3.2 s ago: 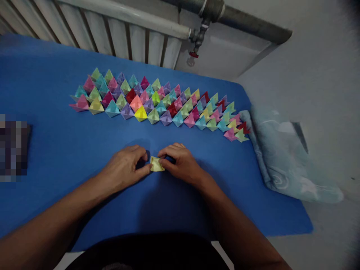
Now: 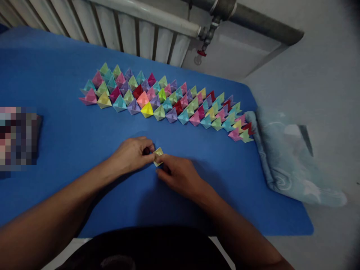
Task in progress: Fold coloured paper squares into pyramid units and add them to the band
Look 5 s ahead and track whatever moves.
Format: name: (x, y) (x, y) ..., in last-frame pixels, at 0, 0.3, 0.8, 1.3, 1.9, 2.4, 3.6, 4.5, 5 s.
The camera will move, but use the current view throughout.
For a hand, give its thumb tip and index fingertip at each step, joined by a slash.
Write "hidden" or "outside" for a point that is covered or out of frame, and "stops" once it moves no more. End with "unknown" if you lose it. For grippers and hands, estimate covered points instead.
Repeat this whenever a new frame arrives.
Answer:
left hand: (155, 154)/(151, 154) (153, 155)/(151, 157) (156, 155)/(152, 155) (152, 156)/(149, 158) (159, 150)/(160, 152) (152, 148)/(153, 150) (154, 155)/(151, 153) (152, 158)/(149, 158) (152, 159)/(149, 159)
right hand: (159, 170)/(155, 167) (157, 167)/(154, 166) (162, 164)/(157, 159) (166, 160)/(163, 163) (157, 168)/(156, 167) (172, 164)/(167, 154) (159, 162)/(161, 155) (160, 159)/(160, 151) (160, 159)/(161, 153)

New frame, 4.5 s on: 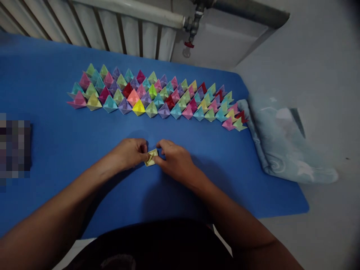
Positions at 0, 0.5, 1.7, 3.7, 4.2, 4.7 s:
pale yellow origami pyramid unit: (151, 157) (152, 159) (203, 141) (221, 123) stops
right hand: (156, 155)/(156, 148) (156, 156)/(157, 149) (205, 152)/(200, 151) (249, 128)/(243, 129) (204, 150)/(200, 151) (219, 144)/(213, 145)

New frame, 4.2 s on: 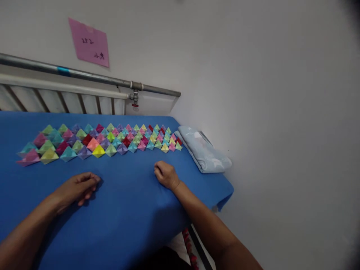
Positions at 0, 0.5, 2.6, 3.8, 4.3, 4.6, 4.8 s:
left hand: (105, 179)/(97, 184) (102, 181)/(97, 184) outside outside unknown
right hand: (156, 169)/(154, 171) (164, 162)/(162, 164) (155, 166)/(157, 166) (154, 166)/(157, 166) (157, 165)/(155, 168) (155, 167)/(155, 169) (146, 168)/(149, 167)

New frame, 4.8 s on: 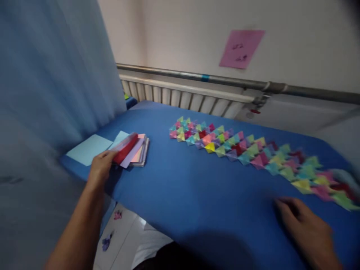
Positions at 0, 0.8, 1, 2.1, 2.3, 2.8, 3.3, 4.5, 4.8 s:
red paper square: (126, 149) (118, 146) (121, 147) (132, 142) (140, 133) (201, 158) (208, 176) (226, 216) (225, 216)
pink paper square: hidden (119, 145) (119, 147) (123, 147) (124, 141) (175, 158) (160, 153) (158, 157) (158, 157)
bunch of paper squares with light blue top sheet: (120, 143) (113, 139) (114, 139) (104, 139) (94, 133) (123, 145) (123, 145) hidden hidden
left hand: (115, 150)/(115, 154) (109, 147)/(110, 153) (110, 148)/(111, 154) (95, 144)/(98, 153) (90, 138)/(98, 143) (149, 155)/(147, 148) (151, 147)/(149, 152) (212, 228)/(219, 230) (210, 225)/(219, 214)
right hand: (270, 197)/(272, 199) (120, 149)/(121, 153) (119, 148)/(122, 153) (125, 150)/(124, 151) (132, 145)/(130, 149) (187, 164)/(190, 169) (223, 182)/(223, 190) (252, 253)/(241, 228) (256, 242)/(237, 222)

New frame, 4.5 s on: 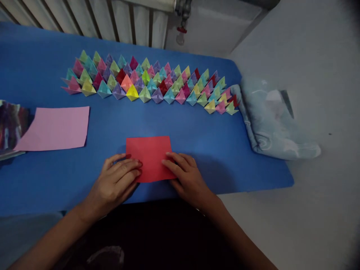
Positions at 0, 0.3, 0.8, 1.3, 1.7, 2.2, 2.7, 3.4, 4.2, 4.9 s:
red paper square: (150, 158) (148, 159) (150, 151) (151, 151) (151, 151) (152, 152) (151, 152) (147, 159) (146, 156) (146, 156)
left hand: (137, 175)/(141, 174) (135, 173)/(141, 160) (133, 161)/(134, 150) (136, 154)/(133, 139) (136, 153)/(132, 140) (136, 155)/(144, 142) (131, 173)/(144, 163) (143, 177)/(150, 172) (151, 170)/(148, 168) (150, 166)/(142, 168)
right hand: (171, 174)/(162, 162) (173, 166)/(159, 159) (169, 161)/(165, 154) (170, 156)/(166, 154) (170, 155)/(166, 156) (170, 155)/(167, 157) (170, 157)/(167, 159) (171, 176)/(164, 171) (170, 166)/(168, 167) (169, 163)/(170, 167)

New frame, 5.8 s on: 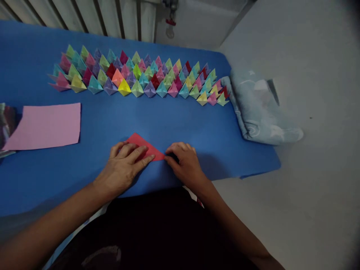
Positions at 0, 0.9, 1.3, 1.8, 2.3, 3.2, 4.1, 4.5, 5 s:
red paper square: (143, 148) (142, 150) (154, 167) (152, 163) (154, 161) (150, 155) (150, 154) (148, 154) (145, 158)
left hand: (138, 161)/(153, 156) (141, 161)/(145, 158) (138, 160)/(139, 166) (144, 164)/(148, 163) (147, 170)/(149, 168) (147, 167)/(148, 167) (142, 170)/(157, 164) (134, 179)/(150, 168) (133, 165)/(134, 154)
right hand: (167, 155)/(165, 155) (160, 158)/(161, 148) (146, 156)/(143, 141) (159, 158)/(150, 144) (170, 163)/(164, 160) (171, 162)/(168, 164) (172, 160)/(172, 161) (165, 159)/(164, 160) (160, 163)/(160, 165)

